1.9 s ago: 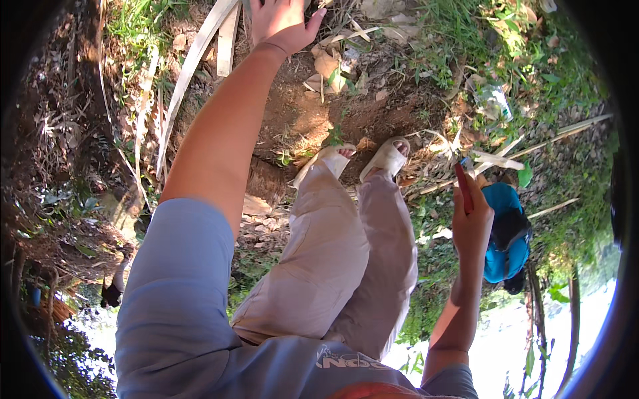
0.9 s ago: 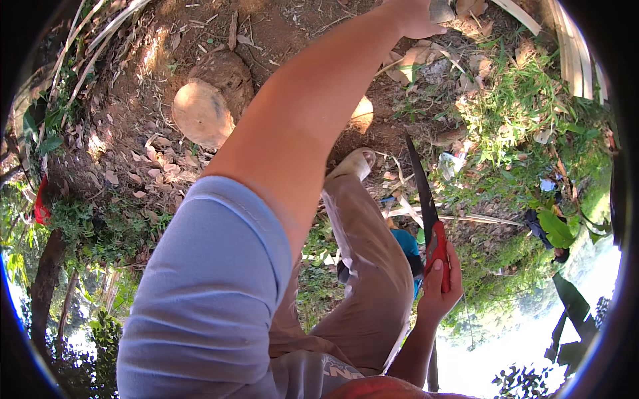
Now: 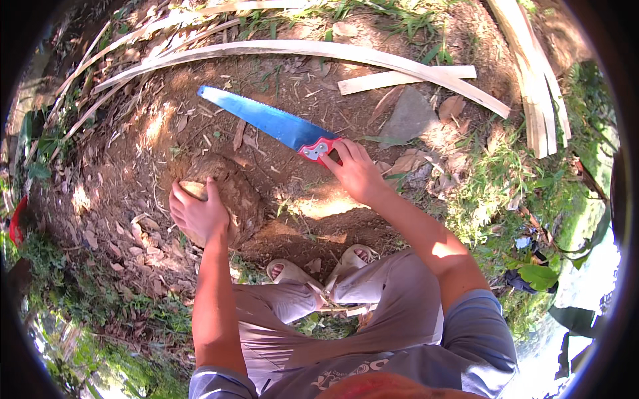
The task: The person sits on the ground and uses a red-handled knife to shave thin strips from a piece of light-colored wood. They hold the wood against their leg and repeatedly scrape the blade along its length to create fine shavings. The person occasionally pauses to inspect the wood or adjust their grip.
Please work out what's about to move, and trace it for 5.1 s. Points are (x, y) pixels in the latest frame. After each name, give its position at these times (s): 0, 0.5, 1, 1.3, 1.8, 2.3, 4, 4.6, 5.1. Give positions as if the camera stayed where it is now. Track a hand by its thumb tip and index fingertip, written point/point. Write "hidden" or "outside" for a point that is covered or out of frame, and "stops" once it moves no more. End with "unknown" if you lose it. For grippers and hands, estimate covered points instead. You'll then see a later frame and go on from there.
hand saw with blue blade and red handle: (278, 124) (273, 145) stops
long pale bamboo strip: (310, 48) (310, 48) (310, 48) (283, 47) (205, 50) (178, 85) (165, 210) (217, 171) (217, 188)
left hand: (209, 180)/(174, 182) (209, 166)/(170, 171) (210, 165)/(172, 169) (212, 168)/(174, 174) (214, 169)/(179, 175) (213, 166)/(178, 173) (215, 209)/(173, 207) (188, 207)/(161, 195) (187, 232)/(164, 225)
right hand: (341, 168)/(324, 151) outside unknown

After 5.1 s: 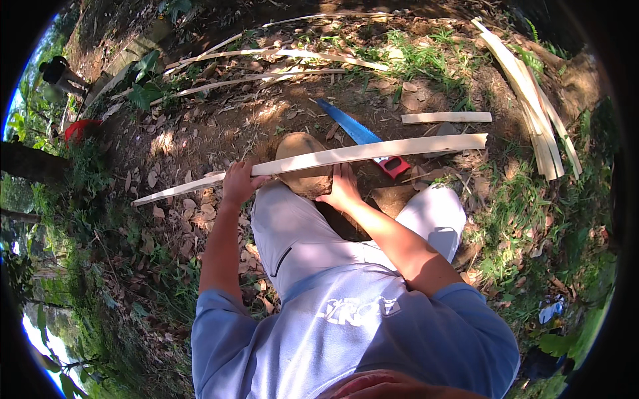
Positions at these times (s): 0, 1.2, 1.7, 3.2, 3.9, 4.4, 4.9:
hand saw with blue blade and red handle: (360, 135) (365, 139) (372, 145) (390, 76) (390, 93) (410, 159) (382, 139)
long pale bamboo strip: (305, 162) (274, 148) (270, 148) (259, 169) (300, 177) (241, 180) (240, 174)
left hand: (269, 177)/(251, 167) (245, 180)/(223, 172) (358, 105)/(342, 84) (299, 138)/(285, 117) (444, 186)/(457, 153) (327, 149)/(311, 122) (320, 127)/(312, 113)
right hand: (321, 200)/(338, 160) (398, 186)/(405, 177) (389, 180)/(389, 175) (395, 127)/(397, 122) (401, 142)/(404, 137) (433, 196)/(432, 202) (412, 187)/(410, 197)

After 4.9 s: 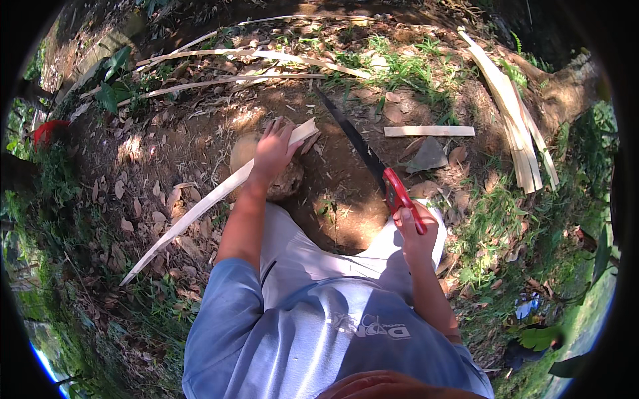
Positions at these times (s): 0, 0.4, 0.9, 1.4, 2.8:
hand saw with blue blade and red handle: (369, 160) (312, 127) (292, 99) (307, 123) (329, 148)
long pale bamboo strip: (215, 197) (206, 191) (206, 184) (211, 178) (200, 203)
left hand: (299, 141)/(291, 125) (296, 138)/(282, 137) (299, 137)/(283, 138) (299, 134)/(283, 133) (204, 208)/(193, 195)
right hand: (402, 210)/(398, 220) (337, 151)/(343, 134) (317, 125)/(317, 114) (331, 160)/(330, 142) (370, 188)/(368, 170)

